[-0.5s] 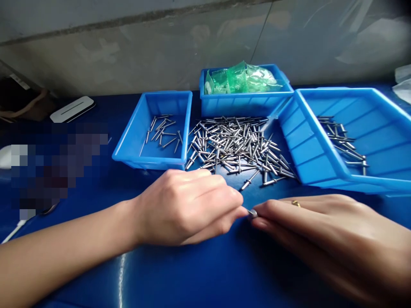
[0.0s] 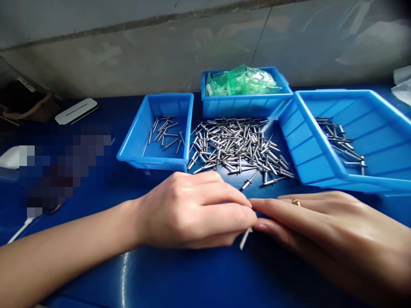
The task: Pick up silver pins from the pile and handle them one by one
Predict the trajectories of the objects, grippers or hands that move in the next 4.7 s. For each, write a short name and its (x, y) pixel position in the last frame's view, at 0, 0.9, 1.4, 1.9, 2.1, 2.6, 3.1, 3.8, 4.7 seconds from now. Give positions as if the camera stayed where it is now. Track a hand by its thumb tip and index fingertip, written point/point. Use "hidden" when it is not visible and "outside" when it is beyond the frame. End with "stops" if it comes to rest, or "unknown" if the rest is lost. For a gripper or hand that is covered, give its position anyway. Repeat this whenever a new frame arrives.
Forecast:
silver rivet pin: (247, 234) (255, 206) (252, 208) (255, 208) (250, 206) (244, 204) (247, 201) hidden (251, 213)
left hand: (247, 211)/(247, 227) (245, 221)/(251, 225) (236, 198)/(223, 210) (248, 210)/(243, 208) (239, 205)/(223, 214) (223, 197)/(210, 218) (224, 185)/(219, 202) (247, 219)/(216, 217) (254, 214)/(234, 209)
right hand: (246, 248)/(254, 231) (265, 199)/(273, 232) (276, 211)/(279, 234) (276, 205)/(265, 233) (267, 199)/(268, 228) (261, 202)/(273, 226) (270, 205)/(278, 235) (271, 206)/(253, 227) (265, 208)/(264, 237)

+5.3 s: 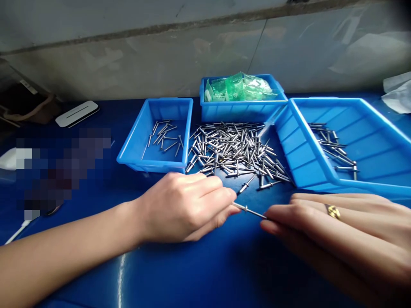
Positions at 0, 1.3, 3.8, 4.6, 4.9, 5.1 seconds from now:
left hand: (237, 205)/(224, 207) (259, 233)/(250, 226) (235, 204)/(212, 211) (228, 199)/(216, 219) (241, 211)/(233, 212) (237, 214)/(246, 220)

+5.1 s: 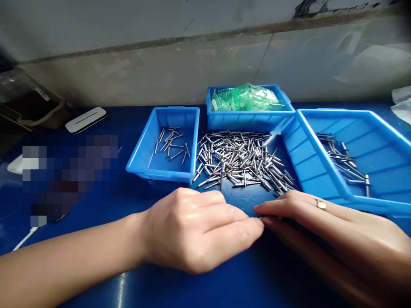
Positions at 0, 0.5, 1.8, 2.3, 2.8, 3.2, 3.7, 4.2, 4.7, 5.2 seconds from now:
silver rivet pin: (261, 219) (251, 239) (253, 220) (255, 226) (255, 226) (254, 229) (262, 253) (249, 225) (256, 231) (250, 217)
left hand: (246, 227)/(254, 234) (253, 221)/(235, 232) (252, 218)/(220, 231) (255, 222)/(215, 235) (252, 226)/(211, 237) (255, 231)/(239, 224) (252, 236)/(256, 244) (241, 220)/(233, 226) (261, 235)/(244, 232) (243, 210)/(224, 218)
right hand: (269, 220)/(247, 222) (269, 219)/(243, 218) (274, 222)/(275, 252) (280, 230)/(281, 258) (272, 228)/(258, 246) (274, 229)/(273, 260) (268, 232)/(279, 269) (268, 236)/(275, 263) (276, 226)/(276, 259) (282, 222)/(280, 254)

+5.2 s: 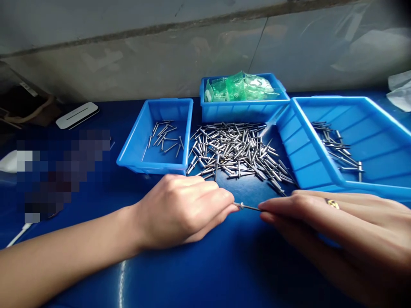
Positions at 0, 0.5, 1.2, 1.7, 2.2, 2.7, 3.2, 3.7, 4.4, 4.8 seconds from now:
silver rivet pin: (244, 206) (261, 219) (244, 215) (251, 203) (251, 204) (248, 211) (253, 209) (251, 211) (250, 211) (254, 221)
left hand: (236, 199)/(219, 208) (254, 217)/(253, 218) (249, 212)/(219, 218) (239, 198)/(215, 217) (234, 198)/(216, 219) (243, 212)/(208, 223) (246, 215)/(205, 226) (246, 214)/(205, 227) (250, 217)/(240, 209) (252, 218)/(243, 221)
right hand: (276, 210)/(273, 241) (258, 209)/(267, 239) (264, 207)/(272, 244) (265, 207)/(252, 211) (267, 206)/(264, 227) (275, 213)/(263, 235) (272, 213)/(256, 227) (249, 247)/(251, 228) (277, 215)/(275, 247) (268, 221)/(269, 250)

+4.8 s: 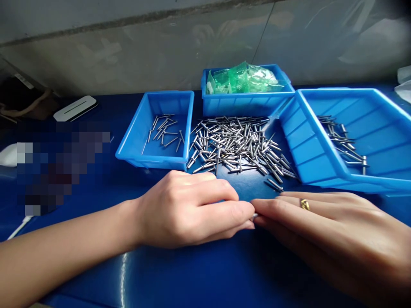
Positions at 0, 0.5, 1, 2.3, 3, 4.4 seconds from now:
silver rivet pin: (255, 216) (257, 241) (250, 209) (255, 206) (248, 220) (250, 204)
left hand: (253, 212)/(244, 215) (241, 211)/(234, 223) (247, 208)/(234, 207) (247, 206)/(244, 210) (250, 213)/(228, 217) (239, 197)/(215, 211)
right hand: (268, 215)/(269, 244) (251, 262)/(258, 235) (270, 214)/(271, 241) (270, 204)/(266, 233) (263, 212)/(255, 231) (273, 210)/(276, 232)

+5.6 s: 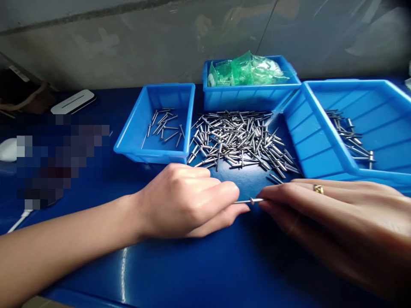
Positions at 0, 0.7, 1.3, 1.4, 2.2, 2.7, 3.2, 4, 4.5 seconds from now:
silver rivet pin: (250, 201) (253, 200) (253, 223) (253, 227) (248, 201) (250, 200) (256, 210) (258, 210) (253, 200)
left hand: (243, 202)/(216, 210) (251, 200)/(215, 208) (246, 202)/(248, 208) (244, 207)/(250, 219) (250, 199)/(224, 203) (242, 193)/(229, 209) (254, 209)/(246, 209) (245, 201)/(237, 210) (240, 193)/(229, 205)
right hand: (275, 202)/(273, 226) (278, 203)/(276, 229) (263, 207)/(265, 234) (260, 212)/(270, 238) (266, 216)/(269, 215) (272, 203)/(266, 222) (266, 213)/(264, 236) (268, 208)/(260, 226) (276, 201)/(273, 229)

